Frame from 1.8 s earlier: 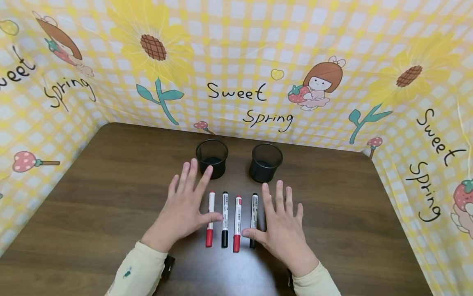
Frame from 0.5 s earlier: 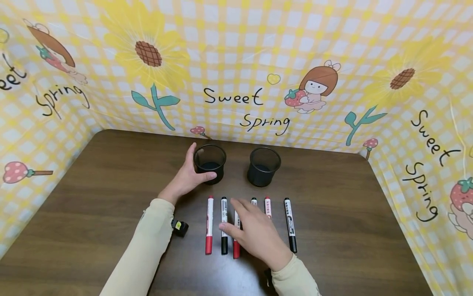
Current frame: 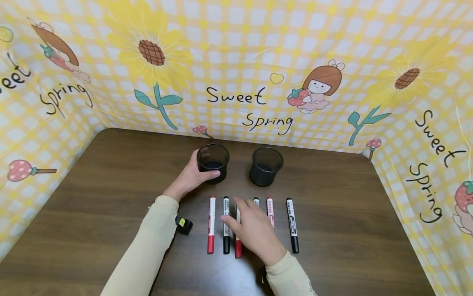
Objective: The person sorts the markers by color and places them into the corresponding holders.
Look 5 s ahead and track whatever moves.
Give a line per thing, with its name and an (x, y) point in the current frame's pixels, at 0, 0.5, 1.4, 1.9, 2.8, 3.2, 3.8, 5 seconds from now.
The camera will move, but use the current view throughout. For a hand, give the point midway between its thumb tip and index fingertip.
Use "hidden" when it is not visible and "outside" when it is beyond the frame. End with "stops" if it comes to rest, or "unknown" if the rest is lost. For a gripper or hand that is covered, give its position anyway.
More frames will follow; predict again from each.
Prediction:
red-capped white marker: (239, 230) (239, 230) (243, 228) (241, 206) (229, 143) (221, 142) (213, 146) (208, 153)
right hand: (220, 207) (227, 207) (227, 212) (228, 187) (224, 132) (213, 132) (203, 141) (199, 145)

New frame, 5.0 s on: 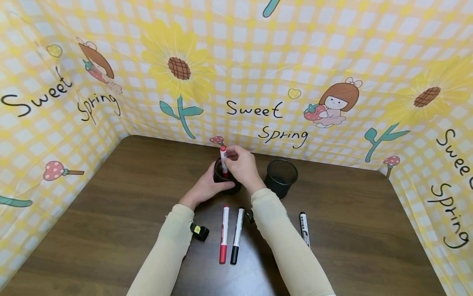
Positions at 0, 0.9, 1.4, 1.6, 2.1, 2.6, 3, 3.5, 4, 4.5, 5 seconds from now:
red-capped white marker: (225, 234) (225, 234) (225, 234) (225, 234) (225, 234) (221, 237) (222, 240) (224, 221) (231, 187) (239, 157) (239, 152)
right hand: (216, 154) (229, 150) (228, 178) (224, 193) (214, 210) (209, 222) (209, 228) (212, 204) (219, 173) (229, 145) (229, 141)

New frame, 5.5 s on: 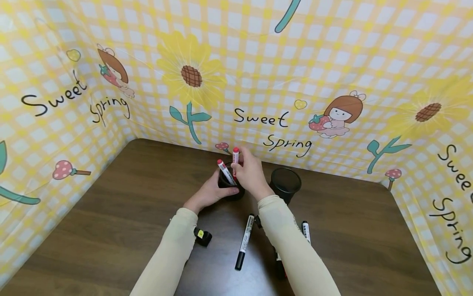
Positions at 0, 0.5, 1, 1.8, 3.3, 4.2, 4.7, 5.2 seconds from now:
red-capped white marker: (236, 164) (231, 168) (226, 170) stops
red-capped white marker: (299, 247) (299, 247) (299, 247) (299, 247) (291, 246) (285, 222) (280, 202) (269, 177)
right hand: (225, 157) (221, 164) (220, 165) (274, 184) (277, 226) (275, 206) (272, 188) (262, 164)

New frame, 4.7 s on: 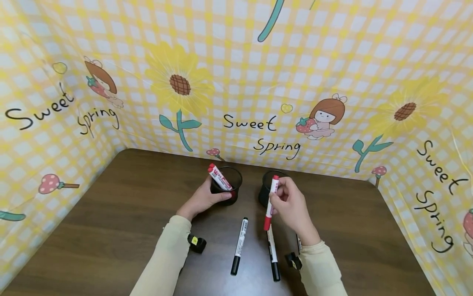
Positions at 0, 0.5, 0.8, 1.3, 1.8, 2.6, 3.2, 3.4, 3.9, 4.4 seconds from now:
red-capped white marker: (271, 203) (259, 180) (251, 168) (240, 161) (233, 164) (228, 168) (223, 172) stops
right hand: (264, 191) (253, 168) (245, 158) (234, 152) (224, 156) (217, 164) (214, 170) (214, 169) (234, 169) (281, 177)

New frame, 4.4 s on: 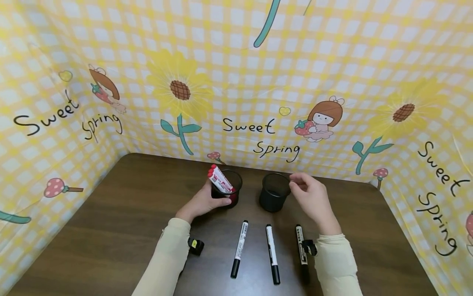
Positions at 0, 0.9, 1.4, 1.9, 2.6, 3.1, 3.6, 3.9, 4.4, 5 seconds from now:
black-capped white marker: (239, 249) (239, 249) (239, 249) (239, 249) (239, 249) (239, 249) (239, 249) (239, 249) (239, 249) (239, 239)
left hand: (215, 184) (215, 184) (215, 184) (215, 185) (215, 185) (214, 184) (214, 186) (210, 199) (234, 234) (231, 237)
right hand: (280, 180) (271, 183) (269, 184) (274, 186) (270, 189) (261, 190) stops

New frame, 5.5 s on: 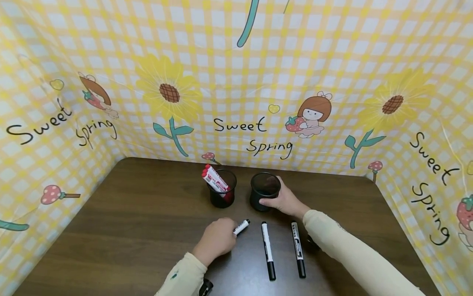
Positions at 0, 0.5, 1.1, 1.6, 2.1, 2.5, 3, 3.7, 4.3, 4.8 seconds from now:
black-capped white marker: (234, 234) (234, 217) (238, 203) (240, 195) (242, 191) (245, 186) (255, 180) (257, 176) (259, 179) (261, 182)
left hand: (225, 234) (229, 215) (232, 200) (236, 191) (237, 186) (240, 181) (249, 174) (251, 170) (254, 174) (255, 178)

